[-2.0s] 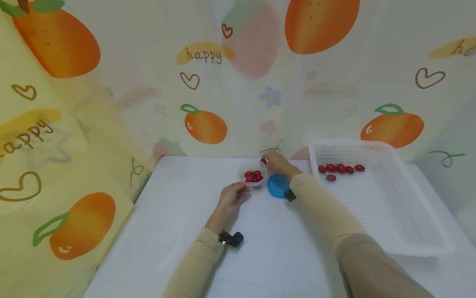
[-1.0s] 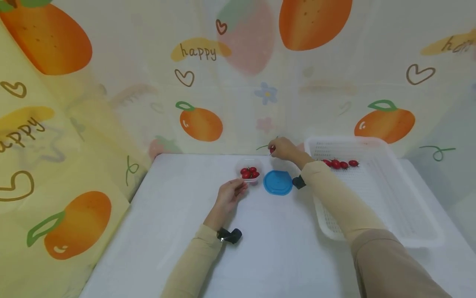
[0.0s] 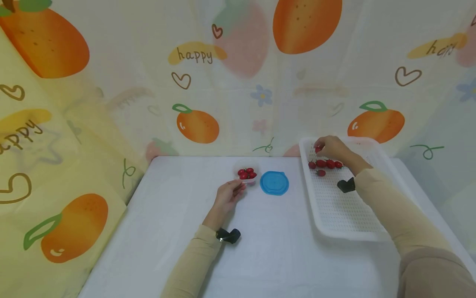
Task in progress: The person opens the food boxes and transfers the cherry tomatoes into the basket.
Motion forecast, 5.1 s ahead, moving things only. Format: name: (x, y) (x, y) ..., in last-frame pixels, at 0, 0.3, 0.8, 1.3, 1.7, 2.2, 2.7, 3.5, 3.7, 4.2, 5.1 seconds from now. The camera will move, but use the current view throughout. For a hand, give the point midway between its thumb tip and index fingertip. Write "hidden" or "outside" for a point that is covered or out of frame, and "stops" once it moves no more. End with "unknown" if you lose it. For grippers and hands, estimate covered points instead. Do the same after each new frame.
red cherry tomato: (318, 149) (328, 158) (331, 172) stops
right hand: (310, 152) (319, 163) (324, 174) (322, 172) (319, 159) (298, 144) (270, 148) (240, 168) (237, 172) (237, 178) (237, 178)

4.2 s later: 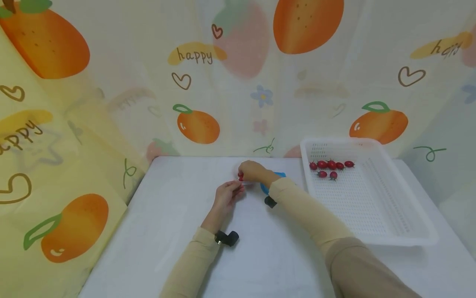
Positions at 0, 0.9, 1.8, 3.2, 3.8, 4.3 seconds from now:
large red cherry tomato: (242, 178) (241, 178) (243, 169) (283, 143) (321, 144) (341, 159)
right hand: (237, 179) (237, 179) (237, 170) (277, 145) (313, 146) (333, 162)

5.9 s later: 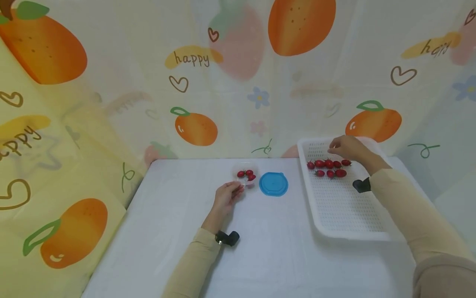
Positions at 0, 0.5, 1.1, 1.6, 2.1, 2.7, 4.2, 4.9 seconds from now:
right hand: (323, 152) (291, 145) (260, 155) (244, 164) (236, 171) (237, 176) (236, 177) (237, 171)

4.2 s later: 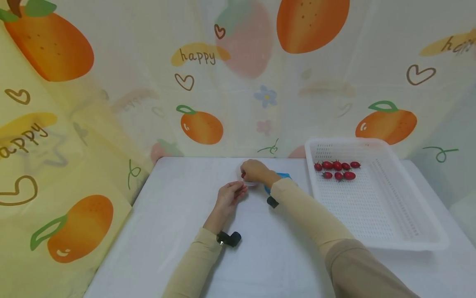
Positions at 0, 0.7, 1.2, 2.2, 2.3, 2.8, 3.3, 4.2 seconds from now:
red cherry tomato: (243, 175) (246, 169) (249, 163) (286, 147) (291, 147) (321, 147) (343, 154) (359, 173)
right hand: (241, 177) (242, 171) (244, 164) (279, 149) (285, 148) (315, 147) (336, 155) (353, 175)

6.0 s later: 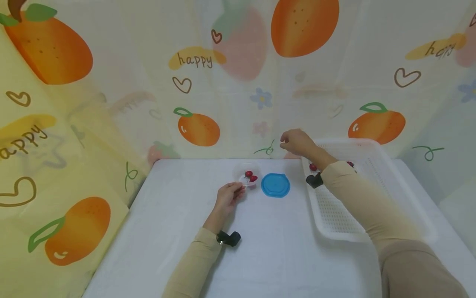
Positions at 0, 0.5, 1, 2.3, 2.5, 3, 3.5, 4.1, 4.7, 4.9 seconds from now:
red cherry tomato: (248, 174) (248, 174) (248, 174) (244, 174) (243, 173) (243, 168) (252, 161) (280, 145) (311, 148) (318, 153)
right hand: (276, 144) (253, 157) (241, 167) (241, 178) (242, 177) (239, 173) (245, 164) (273, 147) (304, 148) (310, 154)

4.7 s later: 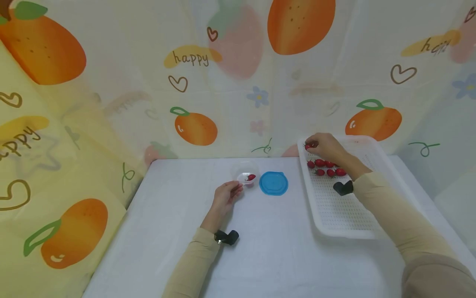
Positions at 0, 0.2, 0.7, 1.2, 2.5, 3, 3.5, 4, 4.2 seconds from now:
red cherry tomato: (309, 146) (316, 151) (315, 169) (314, 178) stops
right hand: (301, 146) (307, 152) (307, 173) (306, 180) (271, 149) (255, 153) (244, 167) (242, 176) (242, 177)

